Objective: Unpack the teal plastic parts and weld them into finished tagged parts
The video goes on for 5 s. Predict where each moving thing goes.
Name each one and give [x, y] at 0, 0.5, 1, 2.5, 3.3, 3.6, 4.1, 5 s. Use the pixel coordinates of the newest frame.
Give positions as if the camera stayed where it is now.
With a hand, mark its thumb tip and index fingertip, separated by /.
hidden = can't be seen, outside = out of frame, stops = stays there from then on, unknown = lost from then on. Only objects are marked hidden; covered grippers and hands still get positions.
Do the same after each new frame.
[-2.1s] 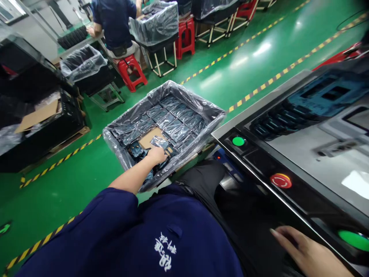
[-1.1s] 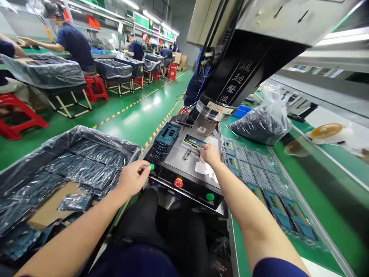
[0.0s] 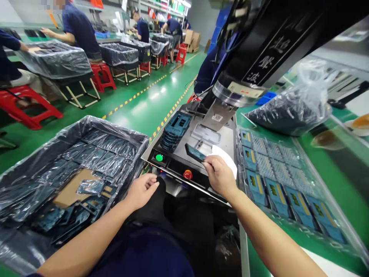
teal plastic housing with yellow strip: [196, 154] [179, 209] [176, 213] [175, 207] [175, 204] [176, 203] [274, 166] [266, 164]
left hand: [157, 183]/[157, 178] [179, 192]/[175, 191] [177, 200]/[172, 197] [170, 183]/[171, 189] [175, 190]/[170, 188] [174, 187]/[171, 184] [170, 187]/[166, 184] [170, 147]/[165, 138]
right hand: [203, 161]/[202, 164] [187, 198]/[185, 202] [183, 206]/[181, 206] [187, 199]/[183, 198] [185, 210]/[183, 192] [192, 227]/[189, 197] [271, 173]/[292, 174] [271, 174]/[275, 176]

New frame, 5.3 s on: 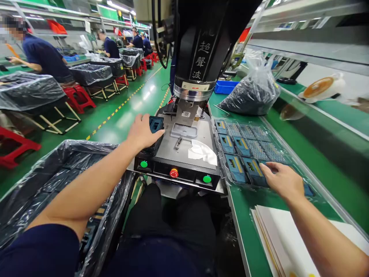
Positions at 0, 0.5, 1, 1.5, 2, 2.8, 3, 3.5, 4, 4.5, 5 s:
teal plastic housing: [155, 125] [154, 155] [152, 187] [168, 211] [169, 210] [174, 208] [173, 205] [171, 195] [193, 135] [185, 130] [183, 130]
yellow plastic strip: hidden hidden hidden [236, 193] [178, 195] [169, 199] [169, 199] [165, 196] [190, 138] [182, 131] [180, 131]
right hand: [261, 166]/[264, 165] [325, 233]/[327, 231] [353, 274]/[344, 263] [244, 188]/[246, 185] [185, 202]/[181, 198] [170, 218]/[164, 216] [173, 216]/[169, 207] [177, 210]/[178, 188] [198, 144]/[198, 132] [189, 136]/[190, 131] [187, 133]/[186, 130]

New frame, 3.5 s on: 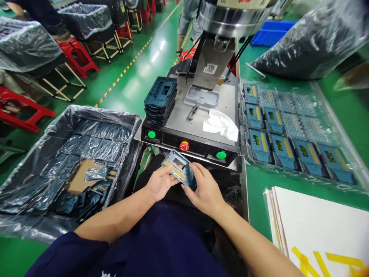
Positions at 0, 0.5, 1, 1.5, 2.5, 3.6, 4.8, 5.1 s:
teal plastic housing: [180, 168] [213, 102] [203, 95] [199, 95] [210, 95] [210, 95] [210, 95] [199, 95]
yellow plastic strip: [175, 170] [209, 105] [199, 97] [196, 97] [200, 93] hidden hidden [194, 94]
left hand: [173, 165]/[176, 163] [158, 166]/[160, 166] [148, 165]/[151, 164] [155, 166]/[156, 165] [159, 164]/[158, 160] [165, 173]/[162, 161] [163, 186]/[162, 166] [163, 187]/[162, 166]
right hand: [186, 182]/[189, 162] [218, 113]/[221, 98] [207, 103]/[209, 97] [205, 99]/[204, 95] [190, 137]/[187, 137] [213, 154]/[215, 165] [210, 115]/[212, 119] [205, 100]/[208, 98]

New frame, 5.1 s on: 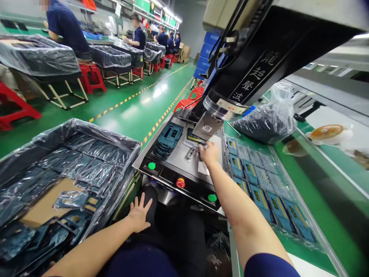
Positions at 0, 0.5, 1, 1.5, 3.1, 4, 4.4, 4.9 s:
teal plastic housing: [197, 140] [196, 138] [204, 161] [184, 218] [176, 216] [174, 212] [253, 176] [270, 178]
yellow plastic strip: [194, 140] [193, 138] [190, 164] [184, 211] [177, 208] [175, 205] [258, 174] [275, 178]
left hand: [148, 226]/[151, 199] [148, 225]/[151, 198] [151, 210]/[149, 197] [177, 201]/[172, 195] [172, 193]/[169, 193] [170, 196]/[164, 191] [169, 195]/[163, 192] [165, 197]/[159, 193]
right hand: [201, 145]/[203, 144] [199, 143]/[200, 141] [208, 167]/[207, 164] [190, 205]/[188, 206] [187, 208]/[180, 206] [182, 238]/[183, 209] [254, 193]/[265, 186] [266, 183]/[281, 185]

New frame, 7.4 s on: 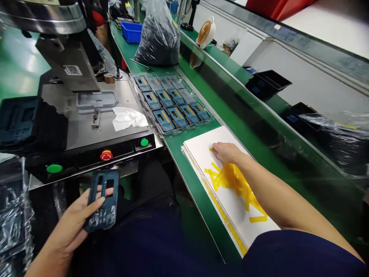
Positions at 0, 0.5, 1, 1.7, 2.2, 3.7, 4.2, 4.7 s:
teal plastic housing: [103, 200] [114, 202] [122, 196] [122, 188] [120, 187] [124, 187] [123, 186] [113, 182]
yellow plastic strip: [213, 149] [209, 141] [148, 159] [117, 175] [115, 176] [116, 179] [112, 182] [104, 186]
left hand: [107, 197]/[106, 186] [110, 193]/[113, 188] [109, 188]/[119, 185] [108, 185]/[117, 180] [108, 183]/[115, 178] [117, 181]/[121, 176] [115, 184]/[119, 176] [104, 184]/[109, 175]
right hand: [217, 154]/[214, 151] [211, 146]/[208, 140] [146, 154]/[147, 148] [128, 174]/[127, 175] [128, 177]/[124, 179] [128, 190]/[120, 193] [119, 200]/[118, 198] [120, 201]/[119, 170]

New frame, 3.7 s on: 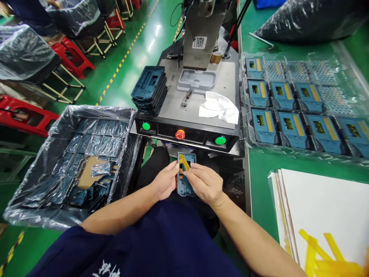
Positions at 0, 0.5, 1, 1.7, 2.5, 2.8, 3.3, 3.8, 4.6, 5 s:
teal plastic housing: [186, 174] [185, 172] [177, 164] [202, 97] [193, 75] [190, 76] [189, 73] [202, 67] stops
yellow plastic strip: [184, 162] [180, 163] [173, 161] [200, 103] [194, 82] [192, 83] [190, 81] [190, 78] hidden hidden
left hand: [182, 164]/[187, 161] [180, 165]/[185, 160] [173, 159]/[177, 154] [162, 158]/[167, 155] [148, 153]/[153, 153] [153, 154]/[157, 154] [153, 152]/[156, 151] [158, 145]/[154, 133] [163, 174]/[159, 158] [164, 176]/[160, 157]
right hand: [188, 178]/[182, 177] [177, 181]/[177, 178] [177, 182]/[189, 155] [216, 114]/[214, 92] [203, 84]/[203, 79] [200, 80]/[200, 78] [188, 88]/[191, 82] [209, 133]/[210, 142] [216, 136]/[213, 144] [214, 131]/[213, 138]

